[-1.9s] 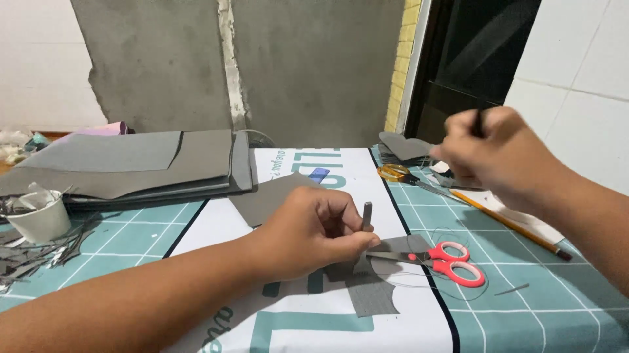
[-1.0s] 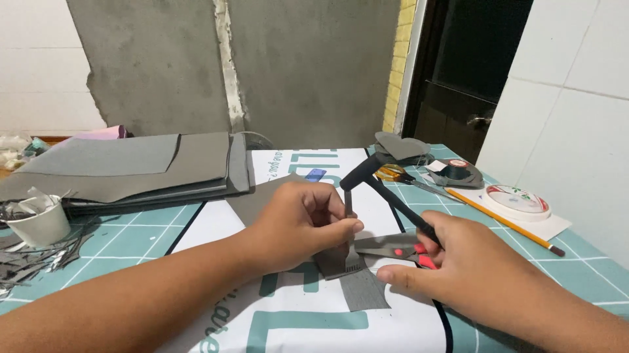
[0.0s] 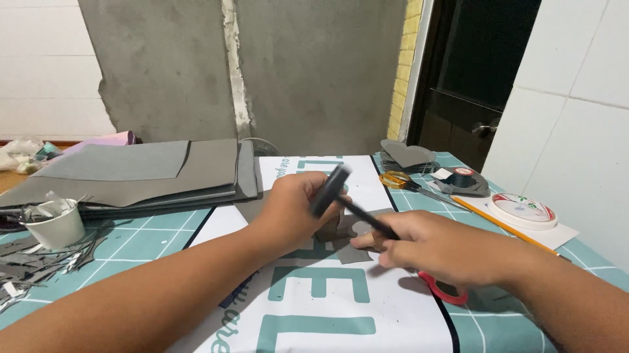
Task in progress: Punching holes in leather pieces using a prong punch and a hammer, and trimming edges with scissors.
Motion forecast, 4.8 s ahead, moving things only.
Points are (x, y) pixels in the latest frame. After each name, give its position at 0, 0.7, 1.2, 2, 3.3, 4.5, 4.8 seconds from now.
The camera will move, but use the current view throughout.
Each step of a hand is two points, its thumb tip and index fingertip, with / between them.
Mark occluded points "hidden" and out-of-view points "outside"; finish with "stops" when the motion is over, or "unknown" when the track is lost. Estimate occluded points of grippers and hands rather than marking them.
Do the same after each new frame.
small black hammer: (364, 216) (351, 219) (396, 169) (393, 169) hidden (388, 177) (392, 183)
metal prong punch: (346, 213) (336, 193) (337, 196) (341, 196) stops
red-handled scissors: (421, 274) (422, 275) (411, 262) stops
right hand: (380, 258)/(352, 251) (380, 232)/(357, 255) (427, 183)/(429, 220) (419, 183)/(440, 220) (456, 177)/(451, 180) (449, 174)/(445, 205) (452, 194)/(444, 209)

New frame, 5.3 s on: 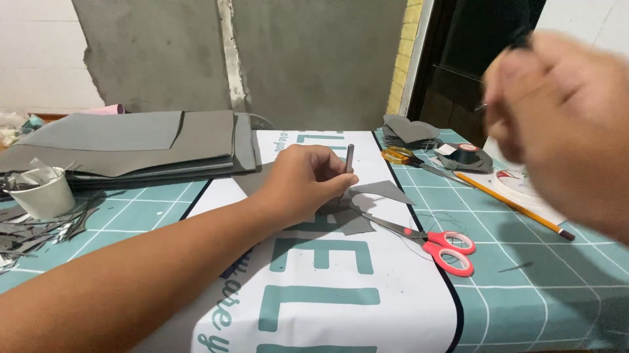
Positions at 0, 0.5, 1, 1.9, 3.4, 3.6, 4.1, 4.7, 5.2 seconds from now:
small black hammer: (521, 39) (414, 69) (403, 147) (437, 39) (390, 172) (575, 11) (569, 9) (562, 8) (411, 86)
right hand: (484, 99)/(483, 134) (485, 125)/(472, 164) (447, 153)/(466, 188) (475, 111)/(476, 144) (451, 169)/(452, 192) (506, 111)/(517, 153) (505, 96)/(481, 132) (545, 30)/(528, 77) (482, 117)/(469, 163)

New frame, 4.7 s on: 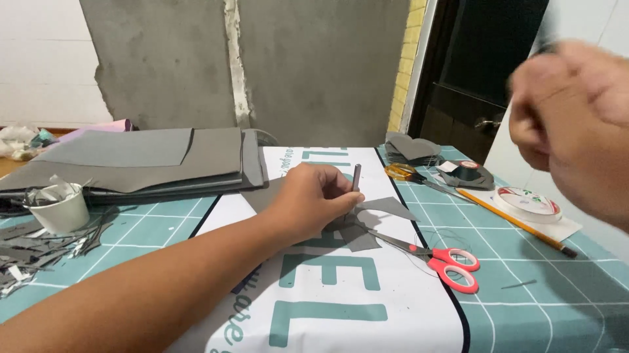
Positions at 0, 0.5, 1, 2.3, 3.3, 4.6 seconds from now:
small black hammer: (545, 41) (411, 108) (415, 165) (415, 93) hidden (408, 160)
right hand: (532, 60)/(518, 101) (478, 137)/(469, 180) (445, 180)/(473, 222) (470, 142)/(468, 180) (490, 125)/(494, 162) (457, 169)/(472, 205)

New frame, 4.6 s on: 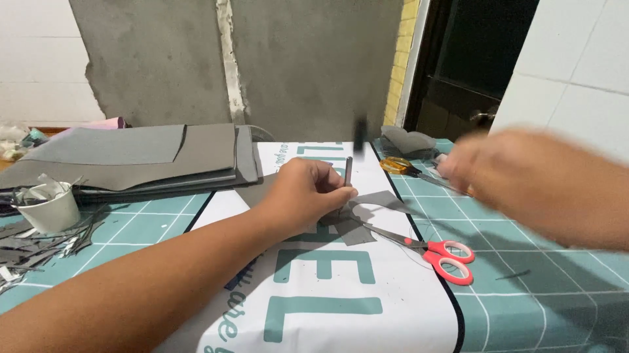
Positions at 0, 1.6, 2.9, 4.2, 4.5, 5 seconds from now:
small black hammer: (403, 149) hidden (407, 154) (518, 49) (485, 44) (435, 37)
right hand: (451, 158)/(466, 193) (492, 106)/(492, 149) (456, 163)/(470, 204) (483, 103)/(472, 126) (506, 86)/(507, 116) (508, 96)/(481, 140)

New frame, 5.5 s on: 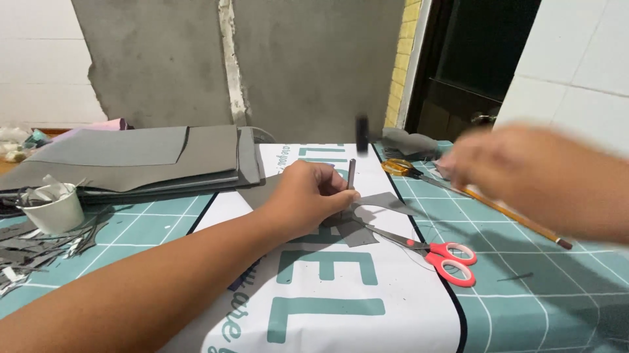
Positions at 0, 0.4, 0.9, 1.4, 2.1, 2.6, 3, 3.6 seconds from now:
small black hammer: (405, 147) (405, 138) (406, 125) (410, 165) (407, 160) (390, 189) (403, 183) (416, 177)
red-handled scissors: (420, 245) (420, 245) (420, 245) (420, 245) (420, 245) (420, 245) (420, 245) (435, 233)
right hand: (455, 170)/(472, 193) (511, 121)/(503, 111) (457, 139)/(479, 178) (483, 114)/(461, 127) (440, 181)/(458, 224) (416, 209)/(422, 247) (426, 203)/(426, 242) (438, 202)/(428, 237)

